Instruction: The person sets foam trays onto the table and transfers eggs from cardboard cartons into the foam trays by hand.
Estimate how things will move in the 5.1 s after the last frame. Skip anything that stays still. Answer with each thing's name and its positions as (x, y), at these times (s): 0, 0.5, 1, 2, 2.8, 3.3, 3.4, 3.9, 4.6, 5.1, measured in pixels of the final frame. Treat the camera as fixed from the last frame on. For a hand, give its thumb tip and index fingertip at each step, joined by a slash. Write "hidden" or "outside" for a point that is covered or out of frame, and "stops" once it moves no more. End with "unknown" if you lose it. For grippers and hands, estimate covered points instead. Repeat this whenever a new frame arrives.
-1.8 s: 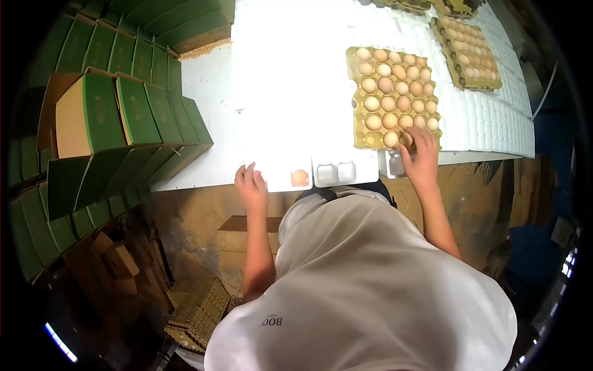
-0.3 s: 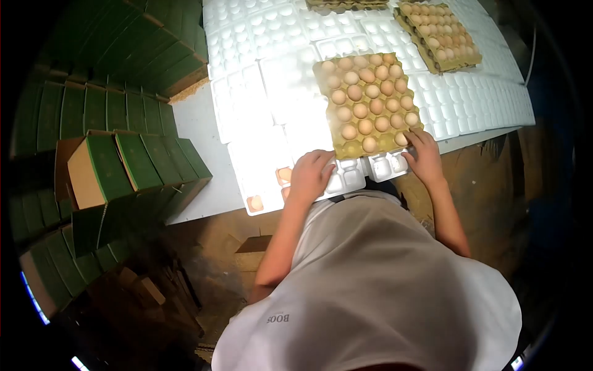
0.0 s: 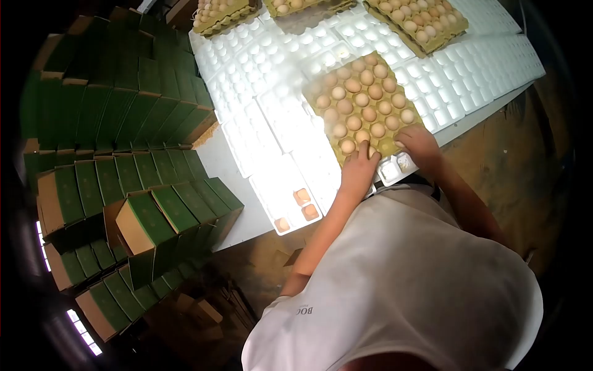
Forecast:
brown egg: (370, 151) (327, 192) (287, 228) (272, 209) stops
brown egg: (399, 142) (401, 141) (393, 137) (285, 202) stops
brown egg: (347, 147) (347, 147) (347, 147) (347, 147) (345, 150) hidden hidden hidden hidden (294, 218)
brown egg: (362, 137) (362, 137) (362, 137) (362, 137) (362, 137) (355, 132) (354, 135) (350, 150) (270, 209) (267, 194)
brown egg: (407, 116) (407, 116) (407, 116) (407, 116) (407, 117) (398, 101) (398, 99) (404, 93) (291, 181) (294, 181)
left hand: (371, 167)/(375, 155) (374, 158)/(375, 151) (294, 222)/(281, 224) (311, 187)/(309, 180) (350, 145)/(347, 141) (364, 140)/(363, 136) (364, 142)/(364, 137) (344, 154)/(343, 149) (284, 213)/(277, 212) (270, 202)/(265, 196)
right hand: (404, 150)/(399, 139) (408, 145)/(398, 138) (396, 146)/(388, 136) (393, 135)/(393, 121) (413, 120)/(402, 113) (397, 99)/(398, 96) (395, 103)/(395, 92) (405, 100)/(402, 88) (290, 186)/(285, 180) (298, 178)/(292, 171)

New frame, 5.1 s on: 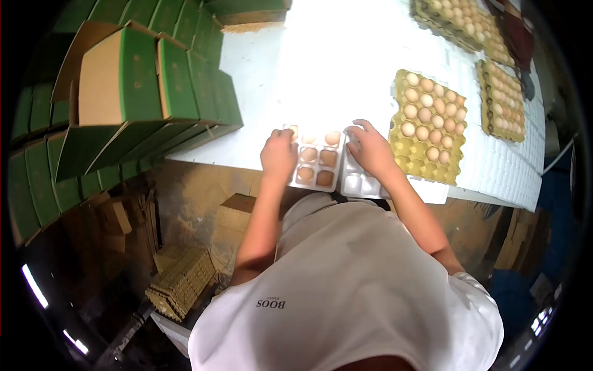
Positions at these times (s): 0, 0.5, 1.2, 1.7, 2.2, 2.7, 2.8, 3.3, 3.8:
brown egg: (433, 153) (433, 153) (433, 153) (419, 144) (401, 131) hidden hidden hidden hidden
brown egg: (445, 157) (445, 157) (443, 157) (445, 157) (447, 146) (333, 119) (334, 119) hidden hidden
left hand: (295, 144)/(293, 134) (413, 137)/(418, 131) (437, 153)/(438, 146) (432, 154)/(433, 151) (402, 142)/(394, 125) (303, 118)/(296, 111) (316, 120)/(310, 110) (340, 131)/(333, 116) (386, 156)/(381, 133)
right hand: (353, 144)/(350, 132) (454, 158)/(457, 142) (449, 162)/(451, 152) (445, 164)/(453, 156) (438, 150)/(451, 143) (336, 127)/(335, 119) (344, 135)/(344, 126) (414, 199)/(416, 195) (473, 174)/(485, 176)

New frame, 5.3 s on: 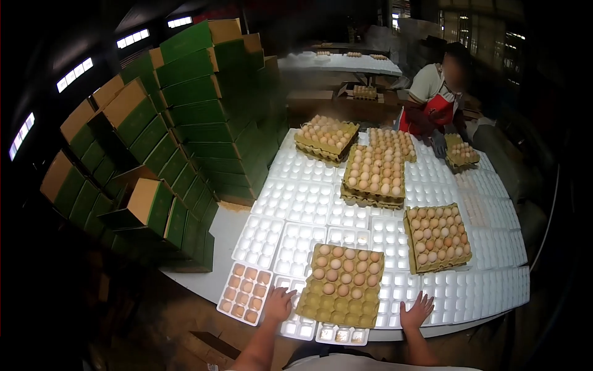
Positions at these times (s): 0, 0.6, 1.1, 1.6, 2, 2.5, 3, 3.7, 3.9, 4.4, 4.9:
brown egg: (329, 288) (329, 288) (329, 288) (329, 288) (313, 296) (291, 305) (252, 346) (277, 318) (284, 309) (303, 283) hidden
brown egg: hidden hidden hidden (319, 272) (319, 272) (319, 272) (319, 272) (313, 270) (312, 270) (307, 268) hidden
left hand: (290, 301)/(295, 292) (288, 300)/(294, 291) (287, 301)/(292, 293) (304, 291)/(303, 282) (328, 294)/(331, 287) (287, 303)/(293, 296) (247, 335)/(251, 335) (318, 280)/(321, 271) (318, 279)/(320, 273) (302, 264)/(310, 264) (321, 265)/(324, 257)
right hand: (402, 305)/(423, 293) (404, 302)/(421, 293) (402, 298)/(416, 288) (404, 302)/(419, 293) (404, 301)/(419, 293) (403, 302)/(418, 293) (372, 283)/(373, 273) (371, 272)/(377, 263) (370, 270)/(377, 262) (362, 265)/(369, 260) (361, 264)/(362, 261)

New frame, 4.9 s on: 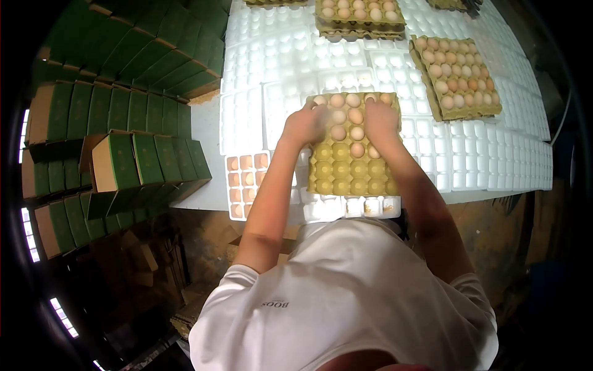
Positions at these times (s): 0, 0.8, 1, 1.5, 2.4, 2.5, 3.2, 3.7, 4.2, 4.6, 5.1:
brown egg: hidden (401, 164) (390, 166) (396, 182) (405, 213) (405, 219) hidden hidden hidden hidden hidden
brown egg: (380, 125) (391, 144) (388, 150) (398, 167) (415, 200) (416, 206) hidden hidden hidden hidden hidden
brown egg: (373, 151) (373, 151) (373, 151) (375, 150) (395, 198) (397, 204) (425, 190) (442, 181) stops
left hand: (321, 125)/(321, 114) (323, 118)/(325, 111) (321, 116)/(320, 111) (315, 128)/(310, 116) (263, 215)/(279, 214) (264, 212)/(282, 213) (414, 209)/(412, 194) (417, 182)/(417, 176) (421, 159)/(419, 151) (396, 163)/(395, 158) (358, 157)/(358, 149)
right hand: (371, 114)/(371, 109) (400, 143)/(387, 134) (383, 151)/(380, 143) (376, 163)/(376, 143) (422, 186)/(405, 194) (424, 193)/(406, 200) (451, 187)/(448, 195) (451, 171)/(453, 176) (447, 160)/(445, 150) (443, 150)/(441, 141) (393, 142)/(385, 130)

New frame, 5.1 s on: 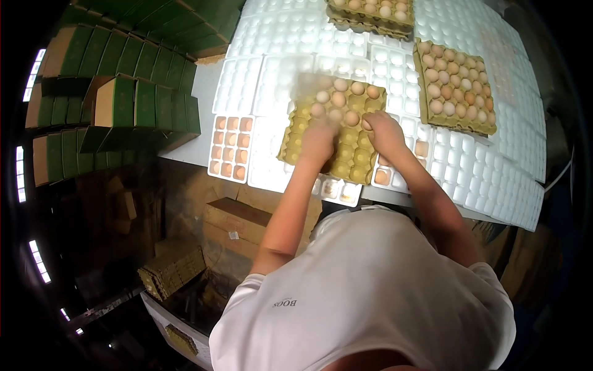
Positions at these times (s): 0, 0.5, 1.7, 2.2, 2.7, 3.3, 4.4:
brown egg: hidden hidden hidden (293, 134) (313, 181) hidden hidden
brown egg: hidden hidden hidden (305, 127) (327, 173) hidden hidden
brown egg: hidden hidden hidden hidden (363, 126) (425, 131) (424, 132)
left hand: (332, 136)/(334, 129) (328, 136)/(331, 130) (318, 115)/(317, 106) (309, 134)/(299, 121) (331, 178)/(325, 166) (392, 127)/(391, 122) (340, 110)/(341, 99)
right hand: (370, 130)/(365, 118) (365, 113)/(363, 114) (334, 108)/(331, 101) (328, 114)/(326, 106) (365, 135)/(368, 119) (430, 142)/(435, 130) (399, 158)/(401, 148)

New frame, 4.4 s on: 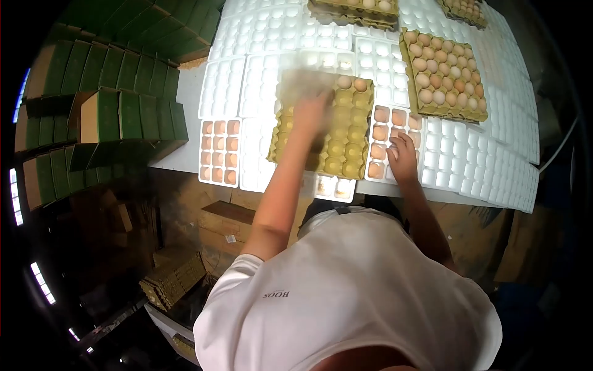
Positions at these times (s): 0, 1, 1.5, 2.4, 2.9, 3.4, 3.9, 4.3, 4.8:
brown egg: hidden (326, 106) (378, 85) (406, 49) (402, 61) (379, 121) (283, 152) (256, 178) (254, 180)
brown egg: (359, 84) (359, 84) (359, 84) (359, 84) (359, 84) (359, 84) (359, 84) (360, 85) (395, 116)
left hand: (328, 106)/(328, 95) (329, 115)/(325, 97) (386, 90)/(381, 68) (419, 54)/(400, 39) (411, 65)/(406, 60) (384, 129)/(381, 115) (289, 153)/(290, 143) (266, 176)/(259, 169) (267, 180)/(261, 173)
right hand: (392, 150)/(392, 140) (391, 174)/(397, 161) (393, 173)/(398, 163) (382, 179)/(399, 161) (377, 181)/(394, 161) (378, 184)/(392, 161) (369, 115)/(373, 99) (358, 86)/(355, 79) (345, 91)/(348, 85)

